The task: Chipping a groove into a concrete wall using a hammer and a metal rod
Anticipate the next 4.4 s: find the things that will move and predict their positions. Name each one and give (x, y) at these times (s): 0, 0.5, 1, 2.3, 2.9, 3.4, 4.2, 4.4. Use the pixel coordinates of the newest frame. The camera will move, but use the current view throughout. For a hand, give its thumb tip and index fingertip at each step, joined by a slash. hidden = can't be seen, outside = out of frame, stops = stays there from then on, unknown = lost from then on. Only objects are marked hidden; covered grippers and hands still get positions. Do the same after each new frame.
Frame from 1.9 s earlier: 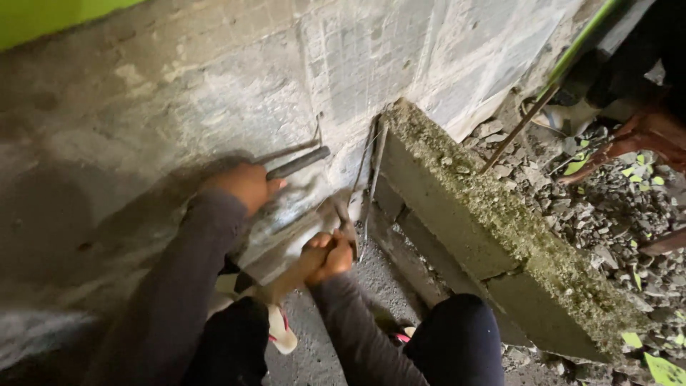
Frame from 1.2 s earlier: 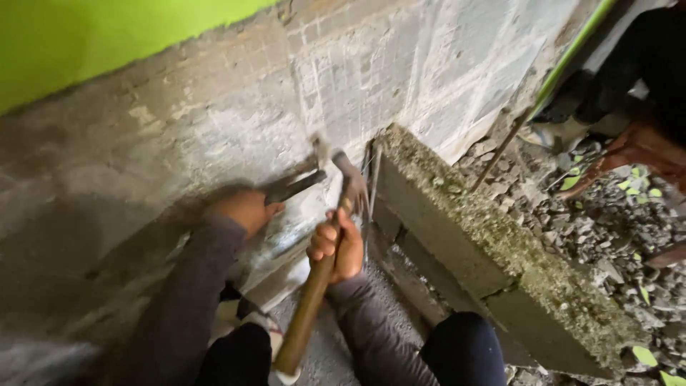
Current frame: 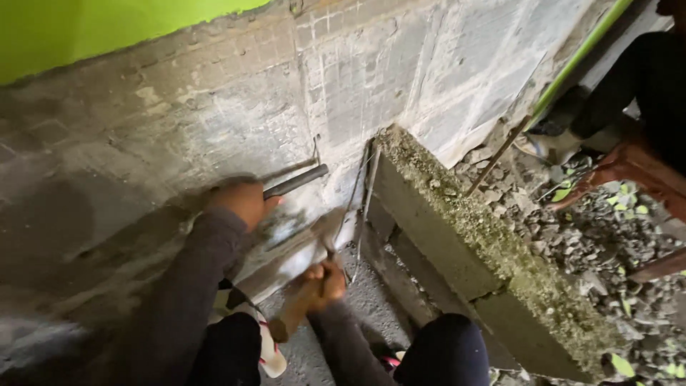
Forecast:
claw hammer with wooden handle: (313, 287) (332, 308) (334, 313) (333, 229) (339, 239) (333, 204) (343, 248) (337, 246)
dark metal rod with a nail at its tip: (284, 188) (283, 182) (278, 197) (275, 191) (275, 183) (277, 183) (274, 193) (299, 202)
left hand: (278, 199)/(256, 204) (272, 191)/(253, 211) (272, 204)/(244, 223) (269, 204)/(240, 213) (270, 193)/(251, 220) (278, 196)/(256, 222) (270, 206)/(240, 221) (295, 214)/(275, 227)
right hand: (326, 260)/(327, 268) (345, 278)/(346, 285) (347, 281)/(346, 287) (321, 224)/(325, 227) (323, 231)/(329, 218) (318, 217)/(331, 194) (332, 246)/(332, 252) (327, 245)/(330, 249)

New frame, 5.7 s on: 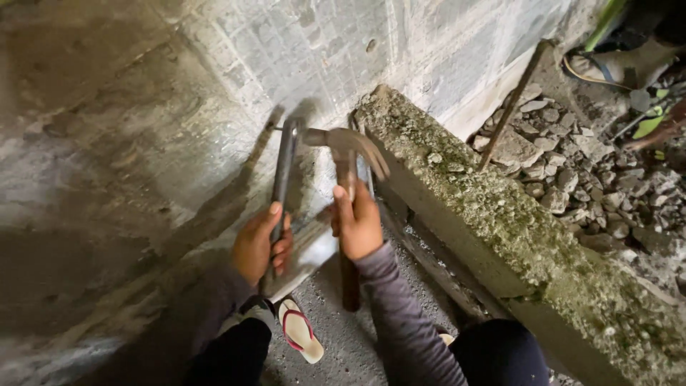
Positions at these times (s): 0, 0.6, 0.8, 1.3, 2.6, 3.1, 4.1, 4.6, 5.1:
claw hammer with wooden handle: (347, 204) (342, 210) (334, 235) (353, 251) (363, 258) (377, 268) (377, 269) (378, 272) (372, 277)
dark metal rod with a nail at its tip: (280, 193) (268, 197) (259, 192) (239, 209) (265, 210) (262, 185) (269, 190) (267, 180) (263, 197)
left hand: (273, 205)/(285, 229) (257, 210)/(264, 234) (253, 219)/(244, 225) (224, 226)/(202, 239) (257, 220)/(246, 245) (263, 203)/(252, 225) (269, 215)/(259, 244) (260, 200)/(250, 213) (258, 220)/(244, 240)
right hand: (336, 191)/(338, 195) (325, 215)/(326, 221) (323, 229)/(327, 235) (354, 231)/(359, 219) (357, 229)/(361, 227) (374, 235)/(376, 239) (372, 238)/(375, 244) (375, 237)/(379, 241) (368, 240)/(372, 243)

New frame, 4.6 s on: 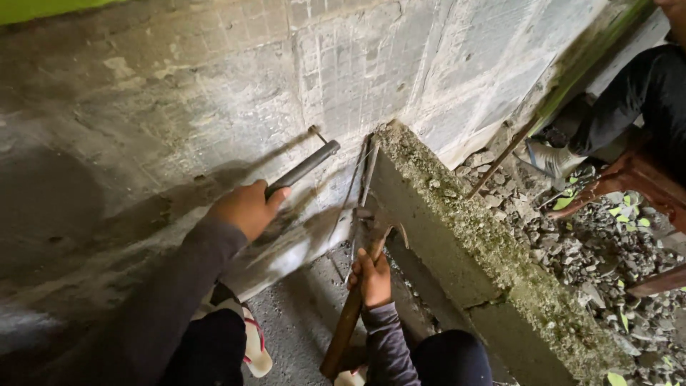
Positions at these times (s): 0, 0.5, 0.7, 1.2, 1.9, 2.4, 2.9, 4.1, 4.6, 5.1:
claw hammer with wooden handle: (361, 284) (353, 290) (352, 289) (357, 282) (355, 274) (354, 277) (352, 279) (343, 232) (350, 241) (356, 249)
dark metal rod with a nail at its tip: (289, 179) (284, 192) (278, 184) (280, 201) (288, 190) (287, 192) (288, 191) (296, 195) (289, 187) (293, 194)
left hand: (283, 194)/(264, 206) (281, 210)/(254, 230) (278, 201)/(252, 220) (272, 219)/(238, 233) (281, 209)/(262, 205) (277, 205)/(269, 205) (279, 205)/(272, 206) (290, 212)/(274, 199) (282, 210)/(270, 203) (282, 211)/(272, 203)
right hand: (364, 251)/(365, 257) (354, 255)/(356, 259) (355, 253)/(356, 258) (358, 254)/(360, 258) (351, 263)/(353, 258) (347, 270)/(347, 262) (343, 271)/(344, 264) (324, 215)/(330, 197) (337, 233)/(340, 201) (343, 248)/(342, 248)

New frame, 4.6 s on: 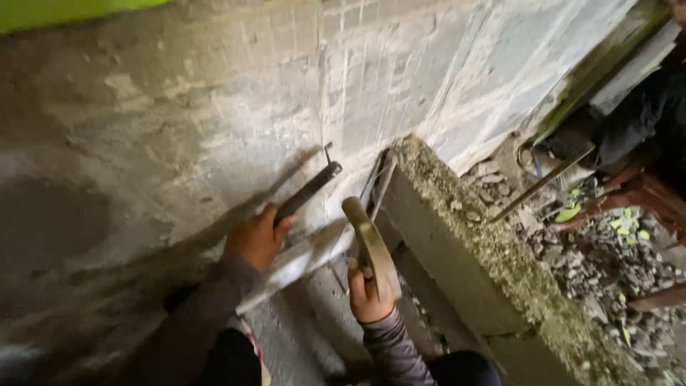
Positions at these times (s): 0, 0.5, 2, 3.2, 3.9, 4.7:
claw hammer with wooden handle: (369, 266) (370, 271) (335, 255) (340, 255) (381, 270) (377, 273)
dark metal rod with a nail at its tip: (298, 199) (301, 206) (292, 196) (292, 197) (282, 235) (310, 228)
left hand: (290, 223)/(276, 216) (290, 224)/(278, 215) (288, 212)/(282, 218) (293, 212)/(280, 217) (277, 250)/(263, 243) (318, 246)/(311, 251)
right hand: (355, 256)/(360, 224) (357, 269)/(355, 269) (331, 252)/(328, 232) (330, 244)/(340, 228) (368, 275)/(371, 276) (366, 272)/(369, 273)

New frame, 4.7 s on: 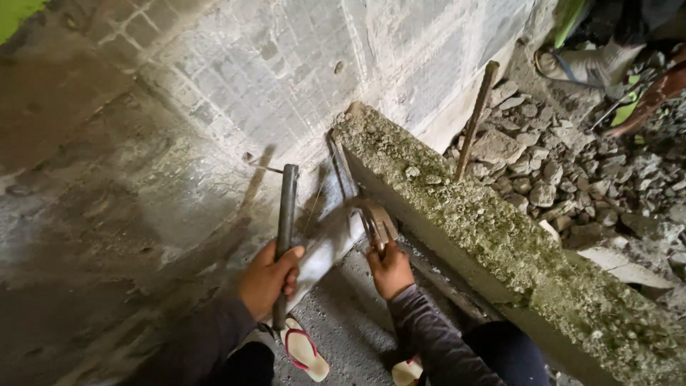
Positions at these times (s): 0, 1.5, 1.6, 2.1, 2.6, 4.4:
claw hammer with wooden handle: (384, 252) (331, 217) (340, 224) (388, 278) (397, 269) (265, 259)
dark metal rod with a nail at its tip: (285, 234) (281, 220) (271, 222) (238, 220) (241, 244) (250, 206)
left hand: (297, 250)/(294, 256) (291, 229)/(290, 244) (278, 233)/(277, 250) (238, 236)/(241, 255) (246, 256)/(231, 270) (249, 188)/(281, 242)
right hand: (371, 254)/(377, 253) (313, 213)/(323, 223) (321, 213)/(328, 218) (370, 268)/(374, 273) (374, 249)/(382, 253) (280, 262)/(285, 251)

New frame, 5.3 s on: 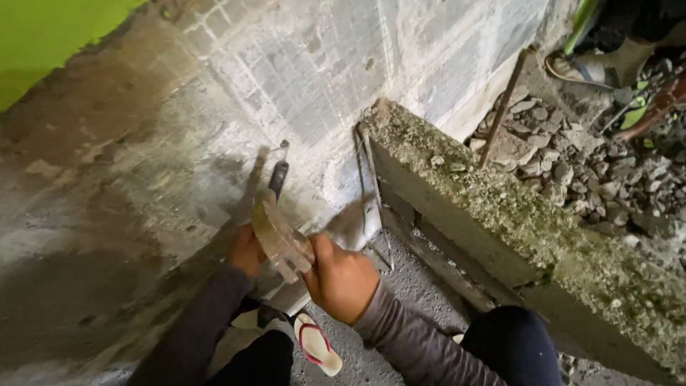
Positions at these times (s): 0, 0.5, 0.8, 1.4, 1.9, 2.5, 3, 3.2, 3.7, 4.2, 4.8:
claw hammer with wooden handle: (305, 249) (310, 249) (308, 247) (299, 227) (336, 264) (378, 288) (374, 312) (367, 318) (384, 310) (377, 306) (375, 306)
dark metal rod with a nail at its tip: (273, 189) (274, 189) (277, 189) (281, 182) (272, 212) (269, 218) (265, 228) (259, 227) (290, 221) (291, 225) (297, 220)
left hand: (268, 221)/(272, 244) (266, 222)/(270, 246) (267, 224)/(274, 243) (261, 226)/(266, 244) (275, 222)/(265, 246) (273, 227)/(259, 255) (266, 250)/(247, 263) (258, 251)/(240, 266) (297, 242)/(288, 255) (299, 243)/(292, 256) (305, 239)/(297, 250)
right hand: (309, 260)/(315, 239) (319, 262)/(319, 245) (317, 262)/(318, 241) (299, 242)/(309, 230) (327, 278)/(336, 260) (359, 283)/(368, 273) (352, 290)/(357, 280) (348, 293)/(345, 285) (366, 256)/(361, 287) (357, 277)/(355, 277) (356, 276)/(355, 275)

